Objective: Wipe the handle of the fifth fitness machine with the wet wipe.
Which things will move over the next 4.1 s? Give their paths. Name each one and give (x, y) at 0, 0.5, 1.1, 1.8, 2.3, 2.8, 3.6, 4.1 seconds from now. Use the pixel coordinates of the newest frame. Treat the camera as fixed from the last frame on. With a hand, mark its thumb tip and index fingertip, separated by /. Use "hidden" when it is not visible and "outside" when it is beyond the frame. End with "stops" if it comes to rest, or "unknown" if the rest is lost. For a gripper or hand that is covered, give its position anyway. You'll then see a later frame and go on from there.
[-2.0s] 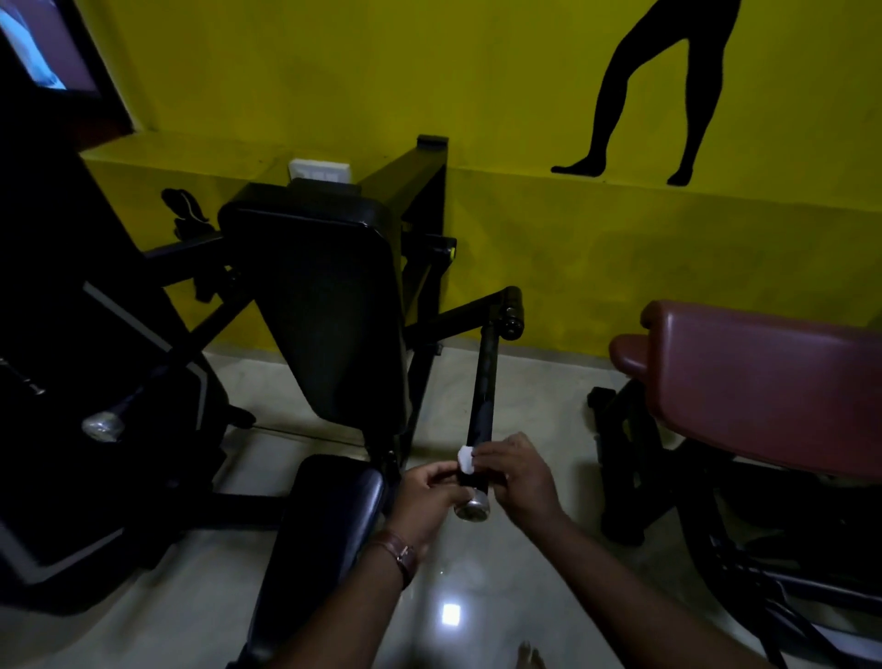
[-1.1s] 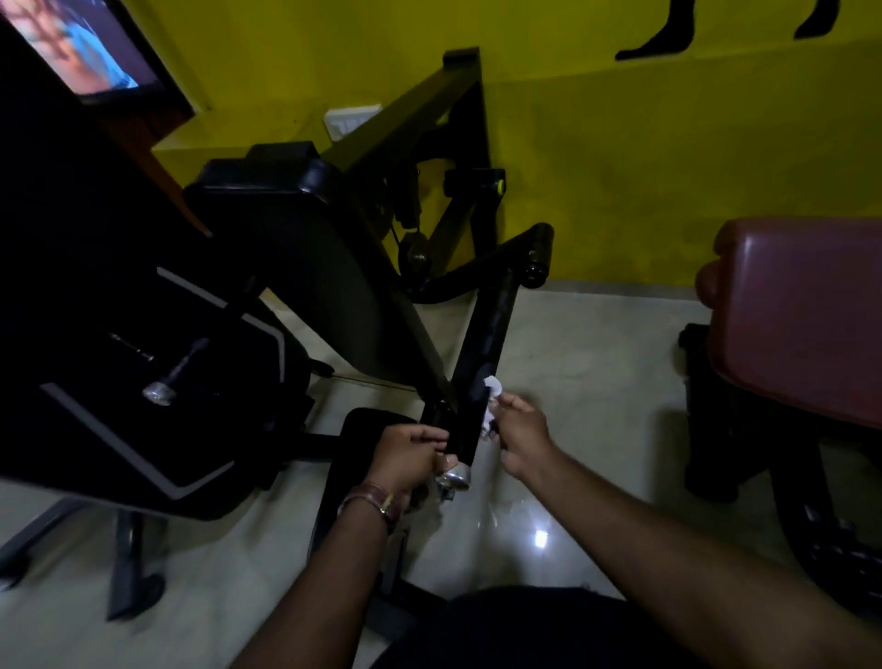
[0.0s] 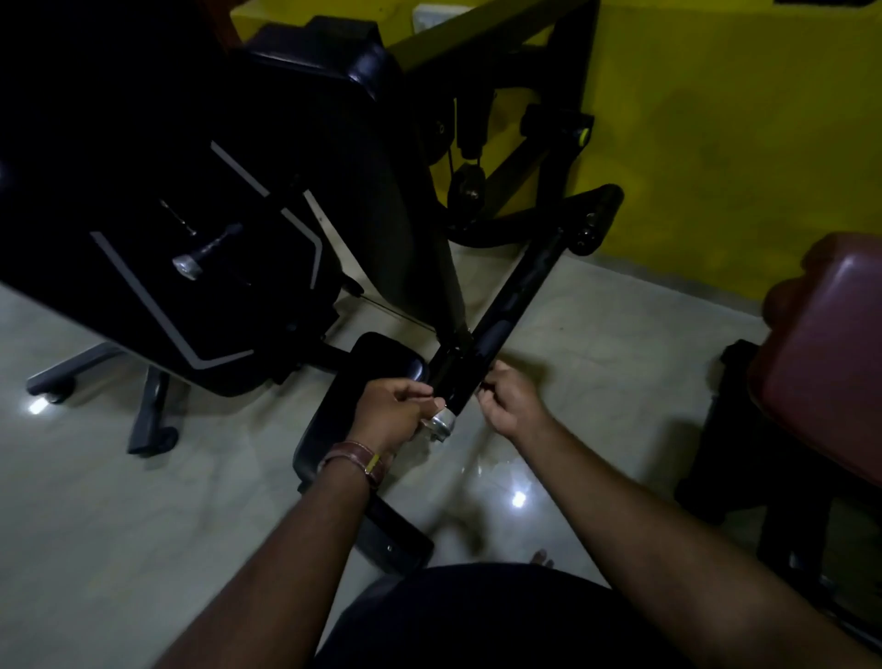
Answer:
white wet wipe: (484, 386) (474, 346) (452, 365) (473, 338) (497, 365) (524, 329) (499, 300) (525, 306)
left hand: (441, 405)/(432, 396) (444, 406)/(441, 389) (444, 405)/(440, 388) (457, 391)/(453, 385) (469, 375)/(456, 376) (465, 374)/(477, 364) (471, 343)/(475, 365) (473, 347)/(469, 359)
right hand: (477, 380)/(473, 356) (468, 358)/(462, 355) (461, 356)/(460, 353) (487, 343)/(487, 342) (471, 365)/(466, 346) (512, 336)/(515, 322) (519, 290)/(511, 293) (514, 337)/(511, 328)

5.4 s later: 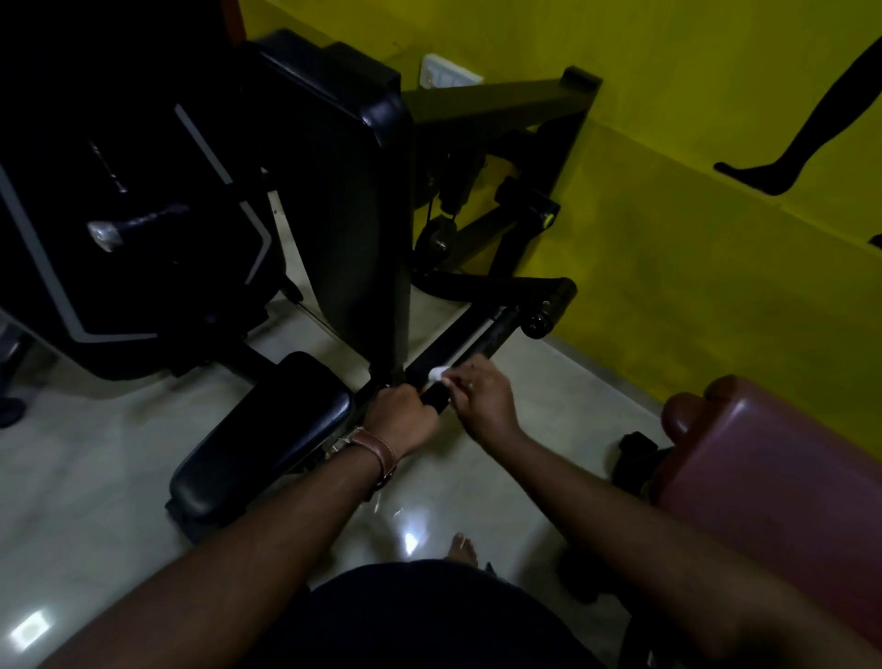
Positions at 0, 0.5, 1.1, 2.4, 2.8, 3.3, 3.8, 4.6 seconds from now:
white wet wipe: (438, 374) (455, 360) (492, 360) (509, 314) (506, 313) (480, 339) (476, 340) (493, 316)
left hand: (430, 398)/(418, 403) (456, 372)/(440, 383) (452, 379)/(432, 379) (450, 380)/(439, 380) stops
right hand: (448, 380)/(441, 375) (482, 360)/(477, 360) (475, 369)/(474, 349) (517, 340)/(498, 332) (506, 327)/(501, 316) (493, 360)/(487, 343) (499, 348)/(487, 341) (492, 340)/(485, 327)

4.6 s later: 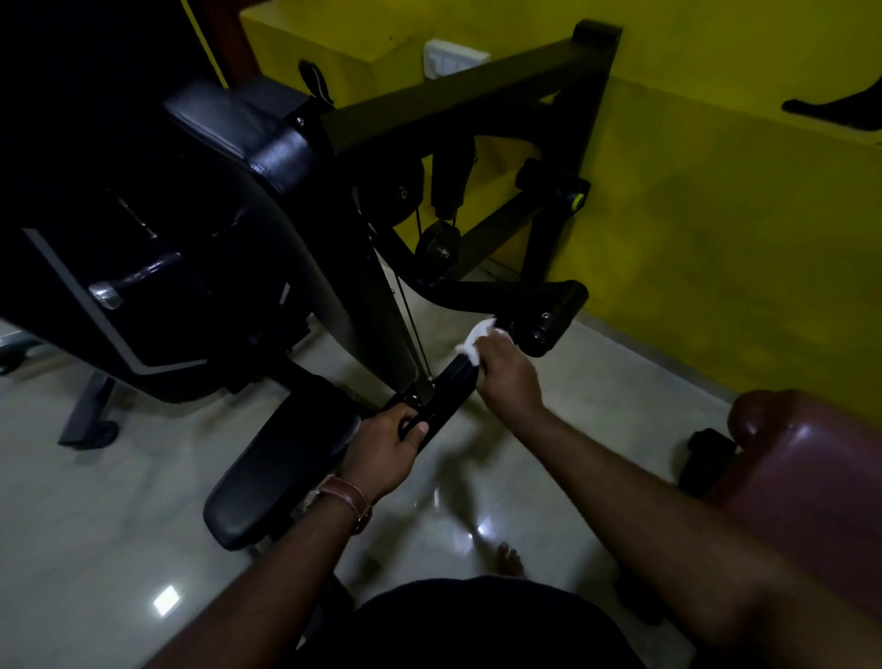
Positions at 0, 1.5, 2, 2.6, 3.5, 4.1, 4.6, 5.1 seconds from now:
white wet wipe: (478, 339) (471, 370) (455, 370) (412, 414) (414, 457) (460, 416) (366, 468) (324, 501)
left hand: (422, 422)/(419, 416) (420, 425)/(416, 423) (416, 432)/(413, 430) (398, 454)/(401, 454) (384, 479)/(382, 464) (356, 508)/(351, 484) (337, 536)/(338, 524) (328, 555)/(315, 554)
right hand: (479, 367)/(470, 352) (490, 374)/(481, 364) (461, 399)/(457, 372) (431, 424)/(408, 413) (437, 445)/(424, 440) (452, 425)/(447, 416) (385, 486)/(368, 465) (341, 525)/(316, 520)

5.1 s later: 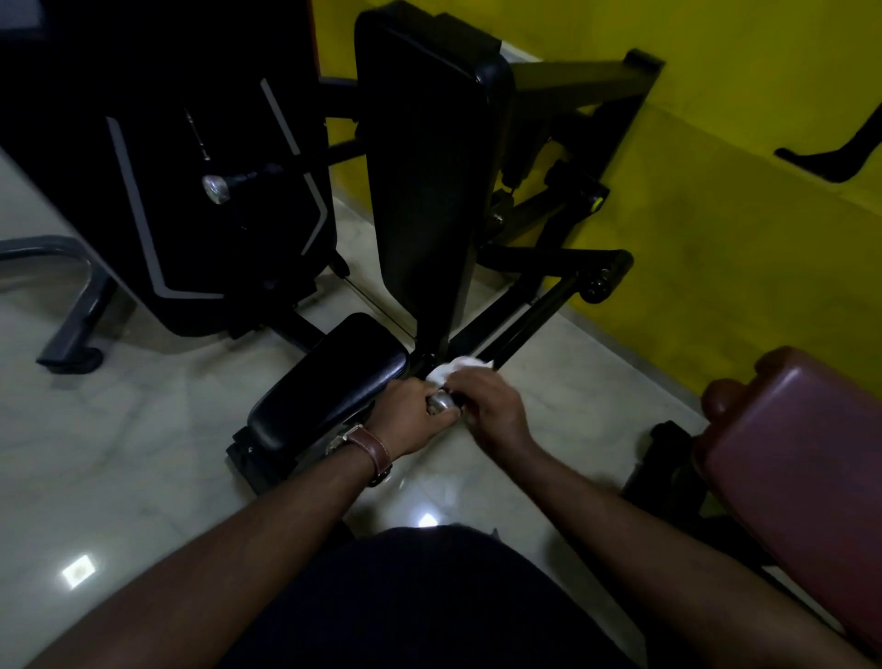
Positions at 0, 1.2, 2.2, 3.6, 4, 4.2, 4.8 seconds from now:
white wet wipe: (455, 370) (486, 385) (478, 369) (220, 305) (189, 244) (186, 210) (199, 169)
left hand: (459, 410)/(443, 411) (462, 408)/(448, 398) (461, 411)/(442, 395) (150, 370)/(148, 340) (106, 278)/(111, 256) (124, 242)/(129, 224) (176, 193)/(194, 180)
right hand: (467, 390)/(448, 383) (466, 395)/(462, 377) (487, 385)/(479, 375) (226, 318)/(220, 303) (199, 256)/(195, 243) (195, 218)/(192, 210) (202, 179)/(208, 179)

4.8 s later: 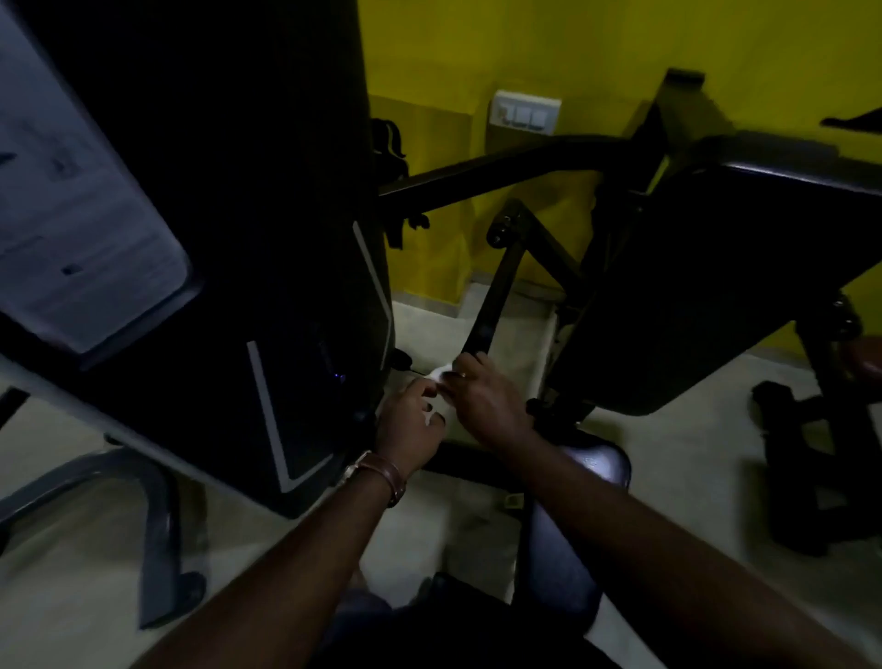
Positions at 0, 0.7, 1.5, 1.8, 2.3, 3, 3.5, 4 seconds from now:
white wet wipe: (440, 375) (452, 382) (470, 332) (450, 361) (492, 355) (480, 346) (458, 343) (467, 340)
left hand: (436, 416)/(440, 391) (432, 382)/(441, 383) (470, 392)/(470, 378) (468, 388)/(465, 373) (480, 382)/(461, 359) (464, 389)/(476, 364) (463, 377)/(481, 354) (471, 371)/(470, 362)
right hand: (451, 386)/(455, 382) (456, 394)/(459, 375) (473, 332)/(478, 333) (464, 363)/(466, 356) (493, 353)/(486, 356) (478, 343)/(473, 360) (462, 350)/(463, 350) (466, 357)/(463, 353)

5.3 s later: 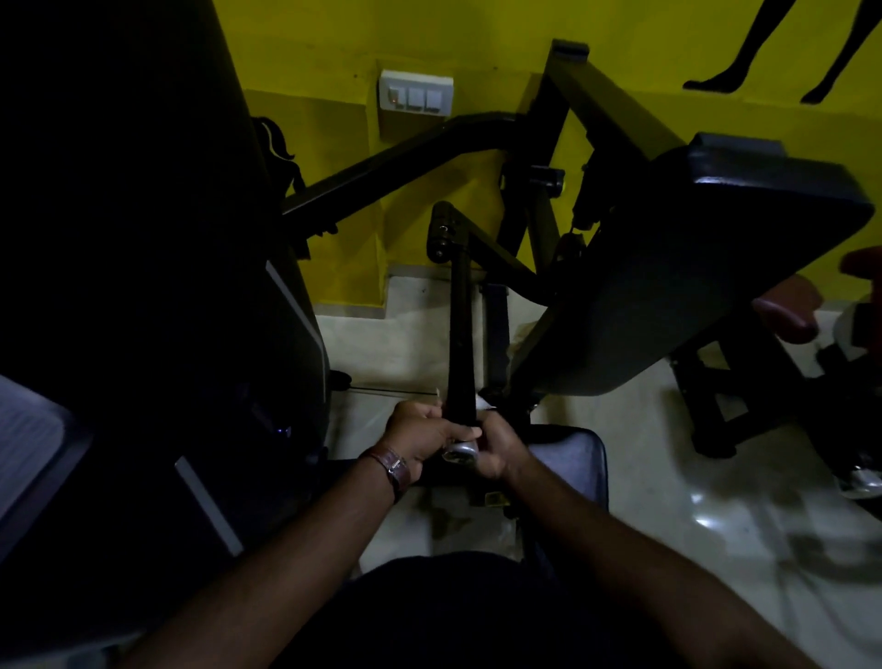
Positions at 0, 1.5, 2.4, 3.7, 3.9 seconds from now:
white wet wipe: (482, 404) (450, 348) (481, 341) (461, 306) (474, 334)
left hand: (481, 440)/(465, 427) (470, 440)/(458, 423) (495, 427)/(471, 434) (459, 374)/(452, 372) (454, 361)/(448, 362)
right hand: (463, 403)/(440, 407) (457, 347)/(459, 345) (478, 343)/(459, 342) (460, 315)/(465, 321) (472, 329)/(473, 347)

